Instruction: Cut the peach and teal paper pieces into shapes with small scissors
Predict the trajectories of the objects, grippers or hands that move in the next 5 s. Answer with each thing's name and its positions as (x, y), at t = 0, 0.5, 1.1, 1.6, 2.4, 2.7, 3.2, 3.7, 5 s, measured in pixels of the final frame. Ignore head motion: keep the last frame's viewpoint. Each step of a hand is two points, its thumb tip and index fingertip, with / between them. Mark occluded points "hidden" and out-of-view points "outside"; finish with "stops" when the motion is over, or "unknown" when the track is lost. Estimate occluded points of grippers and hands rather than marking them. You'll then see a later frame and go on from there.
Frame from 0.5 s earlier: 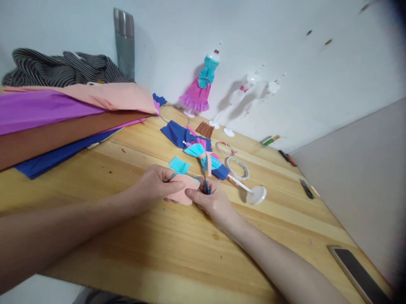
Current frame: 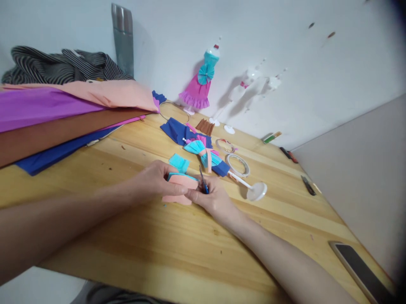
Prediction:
layered peach and teal paper pieces: (181, 187) (177, 172) (181, 175) (177, 169) (175, 170) (174, 170) (175, 172) stops
small blue-handled scissors: (204, 183) (208, 178) (201, 181) (210, 187) (197, 185) (197, 185) (195, 186) stops
left hand: (187, 191)/(180, 194) (182, 174)/(179, 176) (185, 174)/(178, 181) (182, 168)/(179, 172) (180, 171)/(178, 176) (181, 172)/(178, 176) (182, 174)/(179, 180) stops
right hand: (182, 193)/(191, 195) (193, 180)/(195, 179) (186, 182)/(194, 190) (203, 174)/(195, 180) (194, 187)/(193, 184) (195, 190)/(194, 185) (193, 189)/(195, 187) (191, 190)/(191, 185) (192, 191)/(194, 188)

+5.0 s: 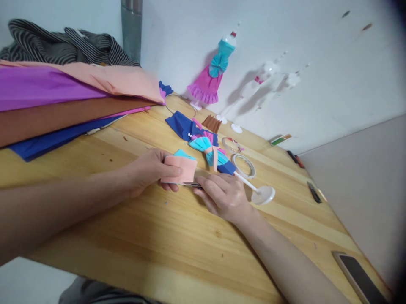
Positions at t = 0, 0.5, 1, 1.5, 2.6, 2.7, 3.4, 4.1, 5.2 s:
small blue-handled scissors: (197, 185) (196, 187) (195, 189) (195, 189) (195, 188) (195, 189) (194, 189) (194, 190) (218, 169)
left hand: (185, 172)/(183, 177) (185, 175)/(183, 180) (183, 177)/(183, 182) (185, 177)/(179, 183) (186, 177)/(181, 182) (185, 176)/(181, 182) (185, 176)/(180, 182) (187, 179)/(179, 183) (187, 164)/(187, 167)
right hand: (196, 189)/(197, 186) (194, 190)/(195, 184) (193, 191)/(195, 184) (194, 192)/(197, 190) (193, 192)/(198, 193) (192, 192)/(197, 193) (193, 192)/(198, 194) (193, 193)/(198, 196) (210, 177)/(203, 168)

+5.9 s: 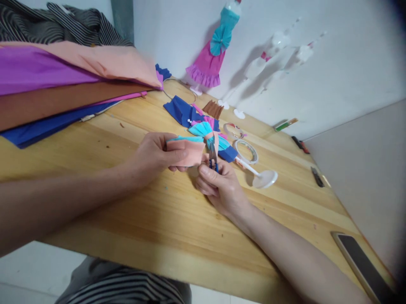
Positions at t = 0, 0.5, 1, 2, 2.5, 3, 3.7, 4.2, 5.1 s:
layered peach and teal paper pieces: (186, 153) (189, 167) (180, 145) (187, 160) (184, 156) (179, 144) (185, 158) (189, 167) (188, 167)
small blue-handled scissors: (213, 159) (216, 161) (211, 168) (212, 176) (204, 182) (211, 165) (207, 166) (214, 160) (215, 162)
left hand: (190, 155)/(191, 157) (193, 168)/(189, 173) (185, 147)/(184, 148) (197, 164)/(202, 161) (185, 162)/(183, 169) (182, 145)/(182, 149) unknown
right hand: (199, 167)/(200, 168) (197, 164)/(206, 172) (207, 158)/(197, 163) (192, 175)/(190, 173) (192, 184)/(185, 182) (212, 161)/(200, 170) (207, 160)/(194, 169) (195, 166)/(202, 174) (197, 167)/(208, 178)

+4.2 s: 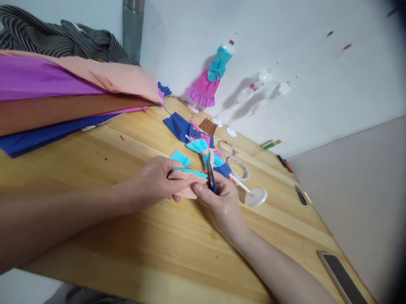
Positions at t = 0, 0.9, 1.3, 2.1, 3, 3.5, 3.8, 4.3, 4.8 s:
layered peach and teal paper pieces: (187, 183) (186, 183) (177, 163) (177, 161) (174, 160) stops
small blue-handled scissors: (211, 177) (212, 179) (204, 178) (196, 182) (199, 186) (198, 186) stops
left hand: (189, 185)/(184, 189) (193, 195)/(188, 199) (191, 171)/(185, 180) (190, 169)/(189, 173) (191, 167)/(188, 171) (192, 166)/(188, 171) (193, 164)/(188, 171) (192, 165)/(187, 172) (190, 167)/(187, 174)
right hand: (194, 183)/(199, 190) (195, 184)/(205, 194) (204, 182)/(194, 191) (197, 182)/(191, 196) (201, 179)/(190, 184) (200, 177)/(189, 189) (201, 178)/(187, 187) (200, 178)/(185, 188) (197, 179)/(187, 192)

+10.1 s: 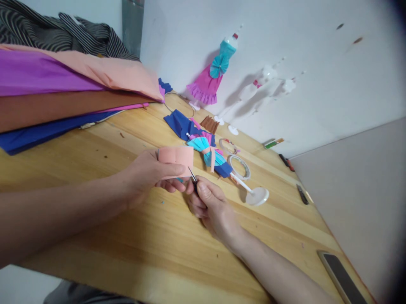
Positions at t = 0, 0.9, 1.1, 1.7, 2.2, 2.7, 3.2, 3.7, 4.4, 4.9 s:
layered peach and teal paper pieces: (176, 161) (177, 161) (177, 161) (178, 163) (178, 165) (179, 165) (179, 166) (178, 165) (181, 170) (182, 170)
left hand: (191, 170)/(190, 177) (191, 171)/(188, 178) (191, 170)/(187, 178) (191, 172)/(189, 180) (191, 175)/(188, 183) (193, 175)/(190, 183) (191, 177)/(189, 184) (192, 173)/(188, 183) (193, 180)/(187, 188) (193, 180)/(187, 188)

